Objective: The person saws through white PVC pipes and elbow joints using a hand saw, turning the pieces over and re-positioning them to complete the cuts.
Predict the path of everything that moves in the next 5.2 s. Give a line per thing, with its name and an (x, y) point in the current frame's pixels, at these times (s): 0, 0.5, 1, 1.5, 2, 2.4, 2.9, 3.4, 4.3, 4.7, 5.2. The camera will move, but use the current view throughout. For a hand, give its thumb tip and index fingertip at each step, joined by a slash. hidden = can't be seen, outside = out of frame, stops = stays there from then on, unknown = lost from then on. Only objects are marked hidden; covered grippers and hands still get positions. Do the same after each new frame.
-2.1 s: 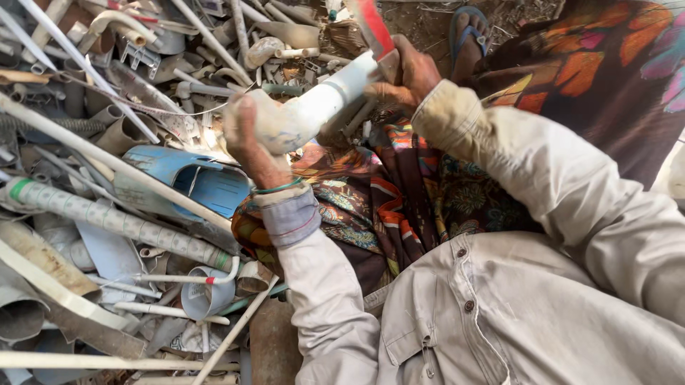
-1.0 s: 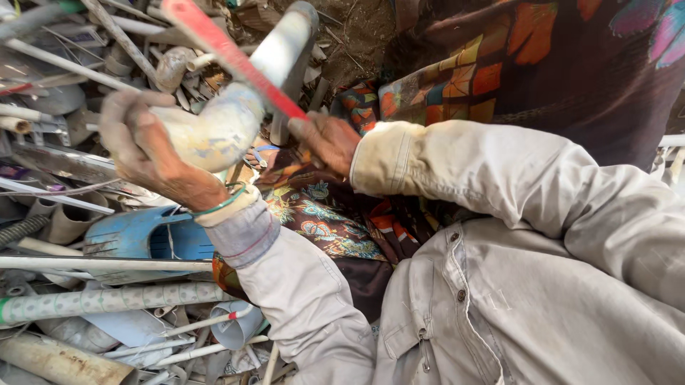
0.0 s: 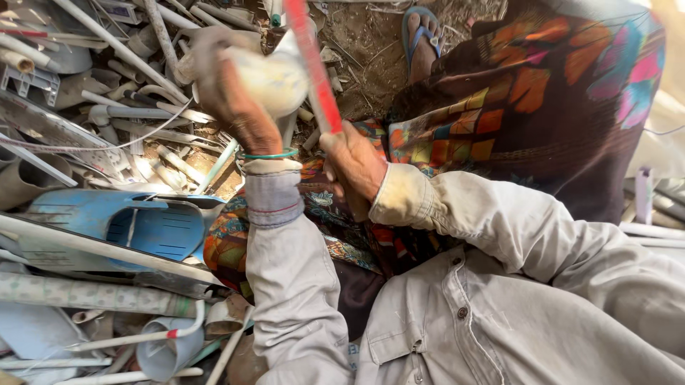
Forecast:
red-bladed hand saw: (323, 96) (345, 73) (334, 70) (331, 64) (342, 57) (378, 48) (389, 63) (374, 76) (336, 77) (308, 85) (330, 81)
PVC pipe with elbow joints: (284, 70) (293, 56) (298, 57) (254, 58) (241, 49) (185, 18) (246, 104) (255, 100) (277, 80) (277, 82) (291, 86)
left hand: (217, 52)/(222, 32) outside outside/(269, 1) (153, 23)/(170, 15) (96, 4)/outside (79, 90)/(85, 71) (145, 59)/(155, 57) (190, 43)/(201, 52) (228, 52)/(230, 53) (260, 90)/(259, 87) (265, 89)/(263, 95)
right hand: (325, 140)/(321, 139) (346, 123)/(349, 130) (331, 122)/(338, 124) (338, 116)/(344, 116) (347, 98)/(349, 95) (383, 92)/(373, 60) (388, 96)/(396, 100) (385, 121)/(397, 124) (366, 118)/(366, 126) (336, 131)/(344, 116) (361, 134)/(361, 127)

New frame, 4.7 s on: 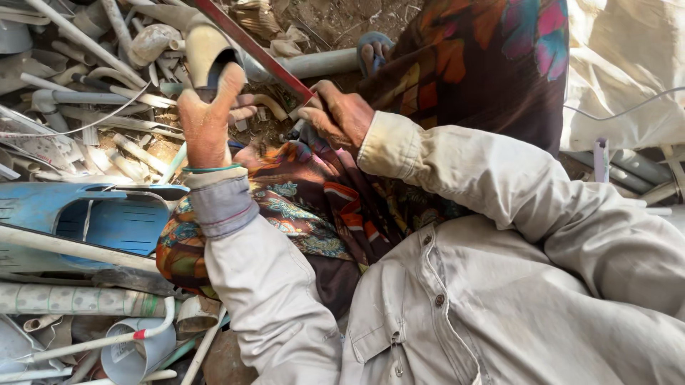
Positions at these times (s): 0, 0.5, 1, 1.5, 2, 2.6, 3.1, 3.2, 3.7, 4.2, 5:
red-bladed hand saw: (273, 66) (296, 62) (270, 49) (270, 64) (280, 63) (252, 74) (260, 57) (263, 54) (253, 60) (253, 57) (241, 71)
PVC pipe with elbow joints: (241, 64) (259, 70) (266, 84) (262, 82) (261, 80) (256, 83) stops
left hand: (222, 71)/(223, 70) (231, 73)/(230, 80) (235, 100)/(232, 103) (237, 111)/(215, 101) (247, 114)/(237, 107) (241, 111)/(231, 103) (250, 107)/(244, 105) (252, 109)/(248, 105) (252, 111)/(247, 103) (256, 113)/(253, 114) (250, 105)/(236, 101)
right hand: (304, 114)/(313, 99) (330, 118)/(331, 110) (309, 90)/(320, 79) (317, 110)/(324, 91) (314, 104)/(324, 95) (305, 105)/(310, 86) (302, 87)/(317, 85) (295, 71)/(317, 78) (291, 80)/(310, 88) (290, 72)/(308, 77) (284, 81)/(304, 82)

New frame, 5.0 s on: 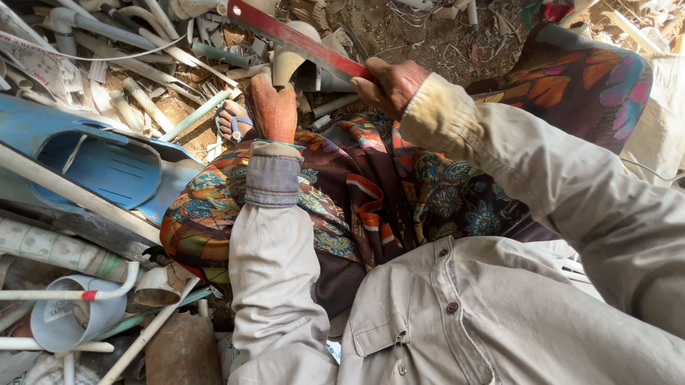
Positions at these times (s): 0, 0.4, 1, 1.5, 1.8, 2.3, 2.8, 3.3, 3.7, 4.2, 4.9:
red-bladed hand saw: (316, 51) (337, 33) (302, 45) (293, 43) (315, 8) (343, 43) (297, 45) (310, 40) (309, 55) (330, 36) (333, 57)
left hand: (291, 82)/(277, 73) (294, 84)/(275, 71) (295, 83)/(275, 69) (289, 80)/(277, 74) (289, 88)/(273, 83) (290, 95)/(269, 87) (290, 87)/(276, 81) (288, 92)/(275, 91) (293, 91)/(279, 92) (290, 100)/(276, 94) (284, 94)/(277, 97)
right hand: (357, 77)/(371, 84) (352, 53)/(364, 49) (348, 70)/(363, 64) (344, 71)/(358, 64) (345, 22)/(353, 29) (364, 71)/(377, 67) (362, 56)/(367, 67) (368, 66)/(372, 55) (375, 79)/(369, 60) (368, 67)/(376, 58) (363, 118)/(358, 90)

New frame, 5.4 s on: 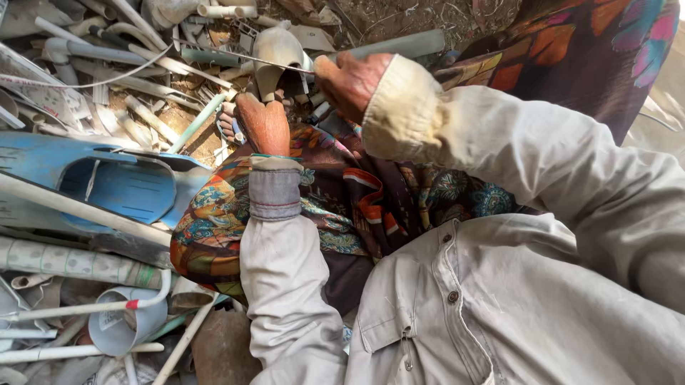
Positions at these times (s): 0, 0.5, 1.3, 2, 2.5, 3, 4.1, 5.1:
red-bladed hand saw: (273, 63) (269, 67) (261, 73) (267, 69) (297, 52) (319, 31) outside outside
PVC pipe with elbow joints: (287, 59) (293, 70) (308, 72) (304, 66) (303, 65) (295, 59) (311, 55) outside
left hand: (280, 91)/(268, 99) (282, 98)/(266, 92) (299, 97)/(283, 97) (295, 98)/(279, 93) (296, 97)/(281, 92) (277, 55)/(269, 58) (341, 63)/(295, 5) outside
right hand: (342, 83)/(345, 76) (347, 59)/(345, 44) (312, 82)/(320, 68) (314, 85)/(321, 76) (334, 67)/(343, 61) (309, 52)/(307, 30) (354, 25)/(350, 5) (284, 26)/(294, 15)

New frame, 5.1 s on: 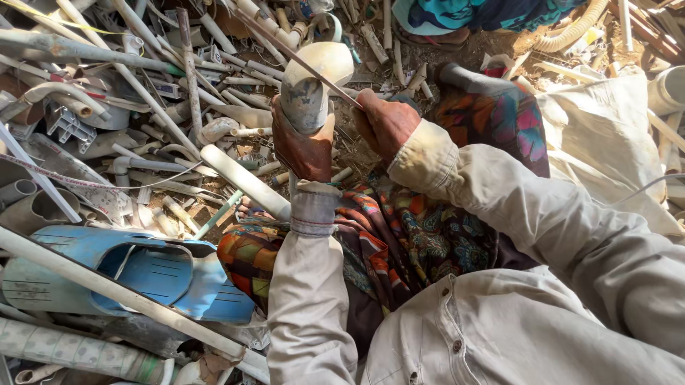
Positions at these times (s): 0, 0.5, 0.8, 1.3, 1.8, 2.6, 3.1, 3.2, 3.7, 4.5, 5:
red-bladed hand saw: (316, 73) (299, 107) (314, 79) (293, 80) (286, 90) (321, 44) (303, 65) (303, 65) (323, 86) (374, 58) (383, 61)
PVC pipe with elbow joints: (305, 112) (302, 105) (297, 107) (282, 103) (292, 113) (299, 112) (329, 128) (329, 128) (353, 118) (348, 116) (350, 112)
left hand: (331, 112)/(275, 96) (321, 101)/(280, 93) (319, 109)/(275, 97) (317, 102)/(268, 98) (321, 101)/(276, 105) (328, 95)/(279, 91) (338, 116)/(304, 104) (337, 116)/(300, 102) (372, 116)/(338, 109) (361, 121)/(330, 111) (362, 117)/(332, 103)
right hand: (359, 117)/(365, 111) (331, 130)/(344, 125) (343, 104)/(351, 100) (324, 115)/(325, 101) (319, 111)/(324, 102) (344, 65)/(351, 75) (338, 92)/(347, 95) (338, 95)/(348, 95) (359, 104)/(368, 103) (379, 75)/(378, 66) (376, 84)/(369, 53)

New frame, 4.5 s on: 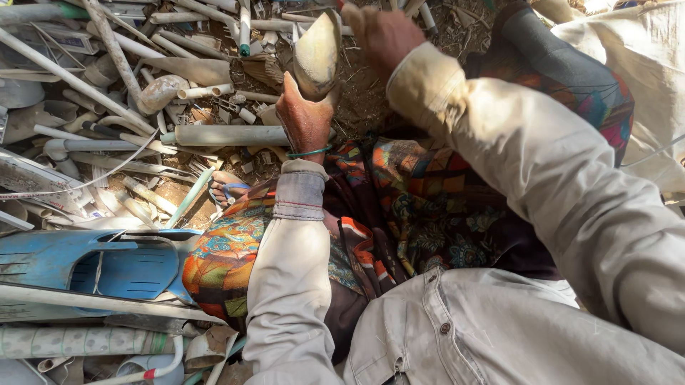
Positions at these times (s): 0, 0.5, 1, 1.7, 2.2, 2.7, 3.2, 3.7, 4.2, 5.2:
red-bladed hand saw: (340, 4) (348, 22) (383, 43) outside (284, 50) (263, 82) (284, 29) outside outside (294, 18)
PVC pipe with elbow joints: (316, 80) (311, 91) (327, 76) (296, 106) (289, 99) (285, 101) (284, 98) (288, 101) (286, 107) (289, 102)
left hand: (332, 86)/(293, 75) (330, 92)/(290, 73) (368, 128)/(341, 86) (325, 110)/(289, 93) (314, 104)/(293, 94) (312, 106)/(296, 96) (309, 104)/(280, 93) (306, 103)/(274, 91) (302, 111)/(266, 93) (306, 115)/(264, 93)
right hand: (347, 32)/(347, 13) (340, 60)/(328, 6) (338, 11)/(353, 38) (377, 23)/(377, 33) (337, 72)/(356, 63) (319, 82)/(331, 70) (335, 47)/(359, 44) outside (365, 6)/(374, 7) (344, 49)/(359, 45)

